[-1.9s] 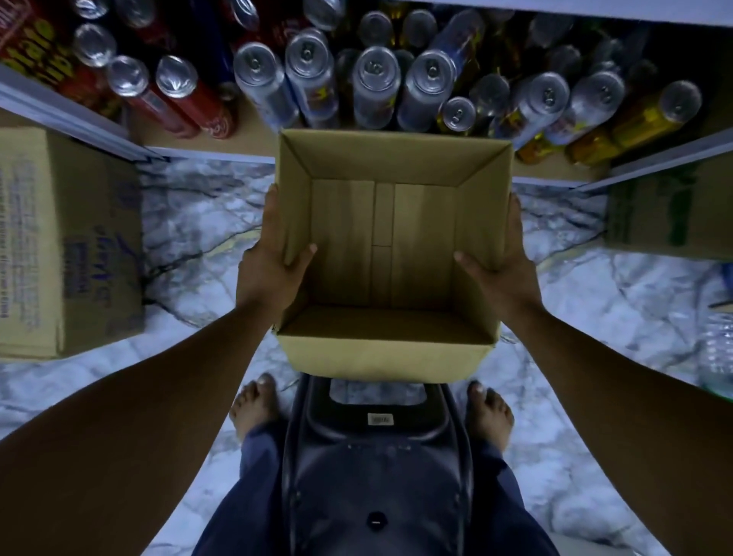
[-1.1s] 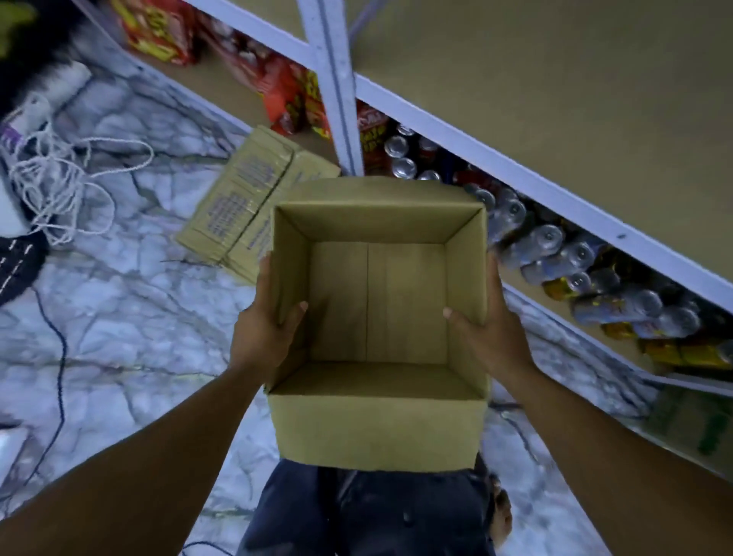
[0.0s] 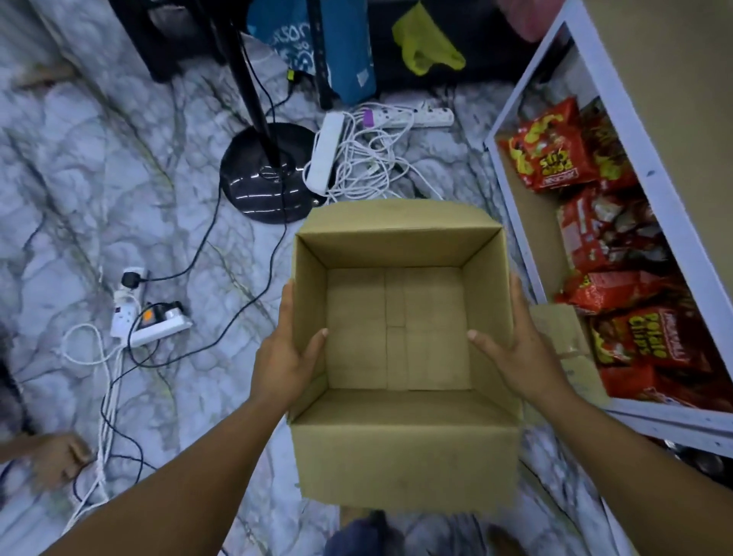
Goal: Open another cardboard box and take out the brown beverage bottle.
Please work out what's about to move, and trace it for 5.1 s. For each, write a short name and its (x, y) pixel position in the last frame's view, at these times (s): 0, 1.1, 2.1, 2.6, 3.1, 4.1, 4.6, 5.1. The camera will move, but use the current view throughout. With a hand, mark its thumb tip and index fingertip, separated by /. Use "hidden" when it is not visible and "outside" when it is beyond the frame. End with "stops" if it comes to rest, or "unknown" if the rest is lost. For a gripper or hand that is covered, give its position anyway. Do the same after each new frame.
empty cardboard box: (401, 344) (331, 270) (492, 237) stops
printed cardboard box of bottles: (564, 350) (564, 350) (564, 350) (564, 350) (598, 353) (619, 359) (623, 349) (598, 354)
left hand: (324, 328)/(283, 280) (288, 274)/(259, 246) (485, 232)/(480, 227) (576, 337)/(590, 325) (562, 343)/(580, 336) (591, 351)/(604, 327) (559, 327)/(594, 317) (517, 314)/(552, 281)
right hand: (471, 332)/(520, 271) (368, 257)/(391, 221) (522, 257)/(526, 256) (598, 372)/(606, 374) (586, 377)/(610, 373) (599, 361)/(632, 373) (581, 387)/(624, 387) (554, 412)/(616, 433)

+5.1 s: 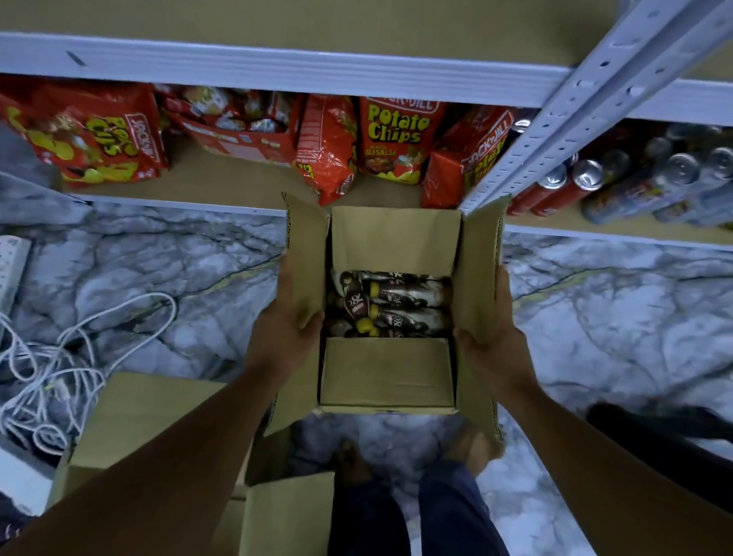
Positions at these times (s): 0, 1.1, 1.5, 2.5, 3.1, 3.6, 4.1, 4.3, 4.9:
printed cardboard box of bottles: (389, 312) (420, 325) (519, 358) outside (722, 381) (708, 382) (688, 379) (686, 376) (706, 319)
left hand: (317, 310)/(277, 253) (332, 317)/(321, 258) (454, 318)/(490, 257) outside outside outside (725, 331)/outside (716, 319)/outside (714, 261)/outside
right hand: (460, 323)/(508, 265) (537, 363)/(581, 307) (664, 443)/outside outside outside outside outside outside outside

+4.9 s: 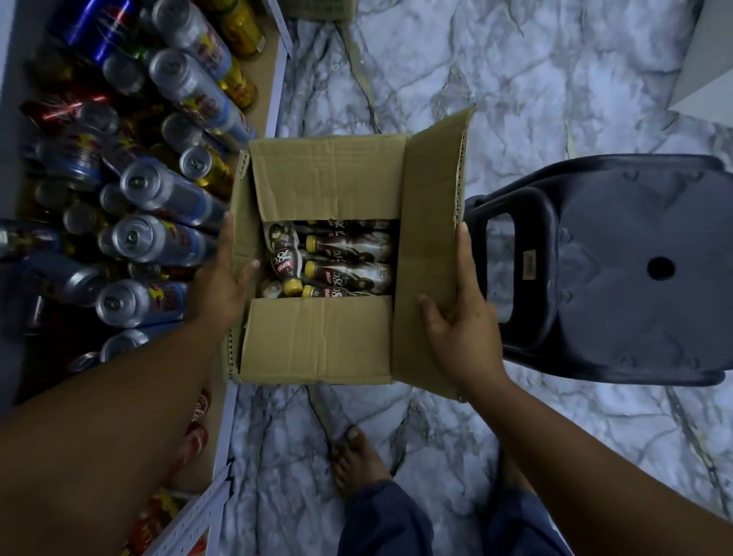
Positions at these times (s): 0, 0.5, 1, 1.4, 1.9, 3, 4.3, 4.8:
printed cardboard box of bottles: (330, 259) (320, 260) (316, 261) (310, 264) (323, 263) (327, 261) (333, 263) (326, 264)
left hand: (257, 260)/(226, 215) (259, 266)/(215, 218) (263, 276)/(214, 228) (256, 276)/(208, 226) (255, 310)/(192, 294) (262, 287)/(185, 342) (278, 338)/(266, 393) (300, 340)/(249, 391)
right hand: (427, 295)/(471, 226) (416, 284)/(484, 234) (365, 280)/(412, 219) (359, 287)/(404, 228) (395, 267)/(413, 233) (320, 231)/(263, 147) (316, 174)/(303, 129) (322, 179)/(280, 127)

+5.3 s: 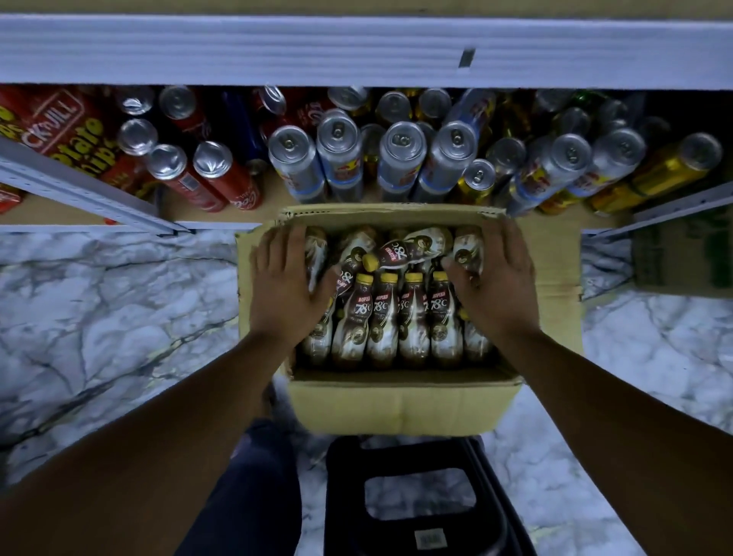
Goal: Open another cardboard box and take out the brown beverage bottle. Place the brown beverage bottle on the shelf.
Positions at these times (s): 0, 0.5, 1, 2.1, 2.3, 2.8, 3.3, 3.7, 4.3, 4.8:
printed cardboard box of bottles: (399, 312) (427, 260) stops
brown bottle with yellow cap: (349, 261) (349, 261) (339, 251) hidden hidden outside outside outside outside outside
brown bottle with yellow cap: (408, 250) (397, 254) (406, 234) hidden hidden outside outside outside outside outside
left hand: (334, 264)/(300, 225) (355, 282)/(330, 224) (354, 254)/(325, 202) unknown
right hand: (450, 257)/(485, 222) (386, 266)/(384, 222) (393, 242)/(402, 194) unknown

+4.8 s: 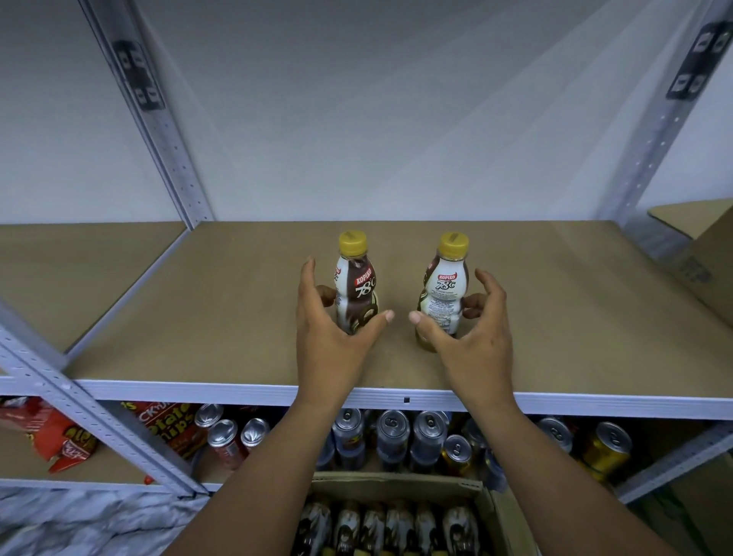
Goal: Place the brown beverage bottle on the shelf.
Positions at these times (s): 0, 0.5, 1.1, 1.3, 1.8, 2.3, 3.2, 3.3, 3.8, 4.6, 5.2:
brown bottle with yellow cap: (443, 289) (440, 287) (440, 287) (440, 287) (441, 285) (441, 283) (441, 279) (441, 280) (435, 281) (431, 279) (425, 279)
left hand: (391, 315)/(310, 258) (373, 317)/(313, 262) (385, 312)/(308, 259) (379, 313)/(308, 260) (369, 316)/(316, 263) (376, 313)/(312, 262) (376, 312)/(308, 261) (374, 312)/(307, 262) stops
right hand: (414, 314)/(480, 269) (420, 316)/(475, 270) (410, 314)/(472, 274) (412, 315)/(471, 274) (415, 315)/(473, 270) (415, 313)/(473, 271) (410, 306)/(479, 260) (413, 307)/(478, 261) (416, 311)/(478, 263) (405, 313)/(476, 260) (414, 317)/(461, 261)

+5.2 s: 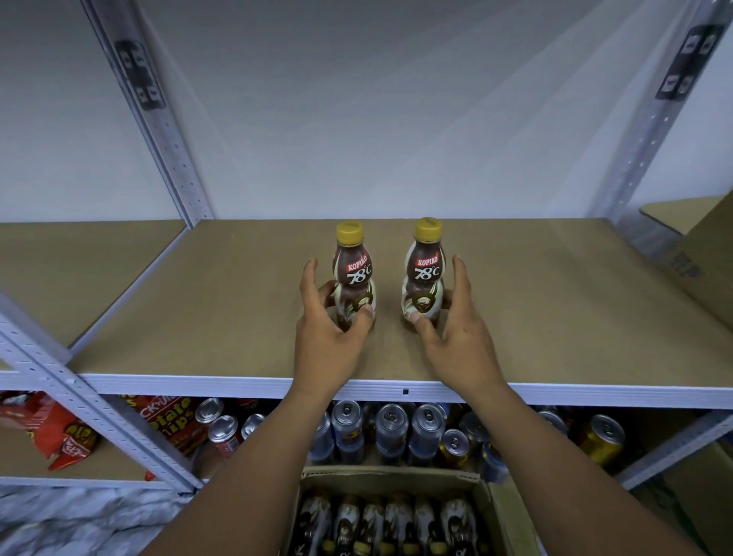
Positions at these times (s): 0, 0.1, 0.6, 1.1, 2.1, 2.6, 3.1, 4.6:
brown bottle with yellow cap: (353, 277) (353, 278) (360, 277) (367, 279) (245, 235) (221, 203) (218, 190) (212, 190)
brown bottle with yellow cap: (423, 274) (422, 273) (417, 275) (411, 277) (278, 231) (244, 200) (237, 187) (240, 188)
left hand: (368, 307)/(311, 258) (368, 307)/(312, 258) (375, 308)/(318, 257) (385, 308)/(331, 248) (267, 250)/(247, 186) (240, 214)/(219, 159) (233, 199)/(213, 148) (273, 292)/(259, 273)
right hand: (412, 311)/(458, 256) (408, 309)/(462, 254) (405, 309)/(459, 255) (402, 309)/(462, 249) (289, 247)/(298, 185) (257, 212)/(265, 157) (250, 199)/(255, 146) (295, 286)/(310, 270)

